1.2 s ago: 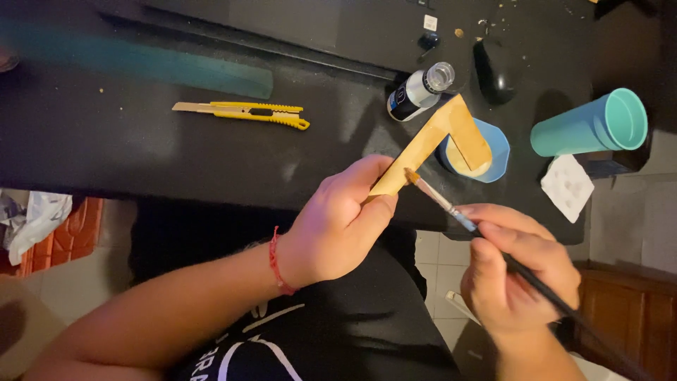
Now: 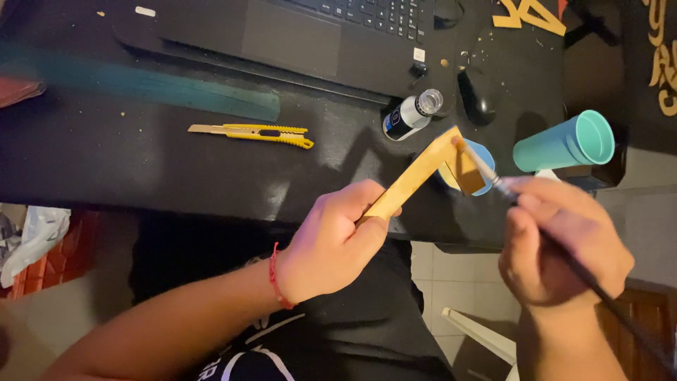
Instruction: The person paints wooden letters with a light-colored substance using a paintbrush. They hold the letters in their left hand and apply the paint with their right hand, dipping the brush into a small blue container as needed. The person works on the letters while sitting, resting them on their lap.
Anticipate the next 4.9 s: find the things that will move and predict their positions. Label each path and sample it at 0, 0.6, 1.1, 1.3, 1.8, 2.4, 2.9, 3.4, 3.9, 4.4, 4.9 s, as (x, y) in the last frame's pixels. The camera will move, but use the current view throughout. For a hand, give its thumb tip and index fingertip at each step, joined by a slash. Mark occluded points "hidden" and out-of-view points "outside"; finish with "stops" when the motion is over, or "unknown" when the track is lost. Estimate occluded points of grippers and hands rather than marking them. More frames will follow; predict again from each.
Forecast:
L-shaped wooden letter: (427, 162) (428, 166) (427, 168) (428, 166) (425, 163) (415, 152) (422, 150) (431, 148) (433, 150) (430, 154) (435, 158)
black-handled paintbrush: (555, 248) (519, 278) (524, 274) (573, 243) (542, 264) (496, 266) (480, 268) (518, 257) (490, 282) (475, 284) (539, 254)
left hand: (374, 217)/(391, 218) (375, 220)/(390, 219) (374, 221)/(389, 221) (373, 221)/(388, 221) (374, 218)/(390, 220) (387, 215)/(389, 209) (380, 217)/(389, 221) (383, 217)/(391, 221) (387, 219)/(387, 228) (384, 221)/(381, 234) (387, 223)/(384, 235)
right hand: (513, 214)/(521, 217) (489, 244)/(489, 235) (488, 234)/(490, 228) (537, 211)/(544, 198) (508, 239)/(515, 228) (451, 228)/(459, 224) (449, 231)/(455, 223) (490, 226)/(494, 218) (461, 234)/(458, 227) (437, 251)/(445, 245) (499, 210)/(502, 198)

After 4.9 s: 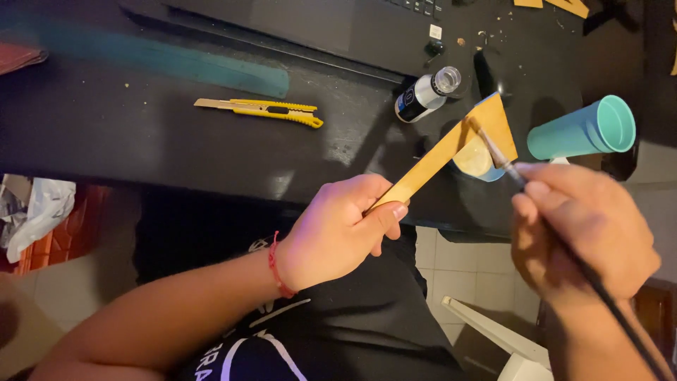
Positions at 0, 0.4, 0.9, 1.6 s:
black-handled paintbrush: (561, 241) (506, 276) (613, 253) (528, 277)
right hand: (519, 195)/(523, 183) (473, 234)/(469, 228) (569, 232)/(574, 220) (499, 246)/(495, 232)

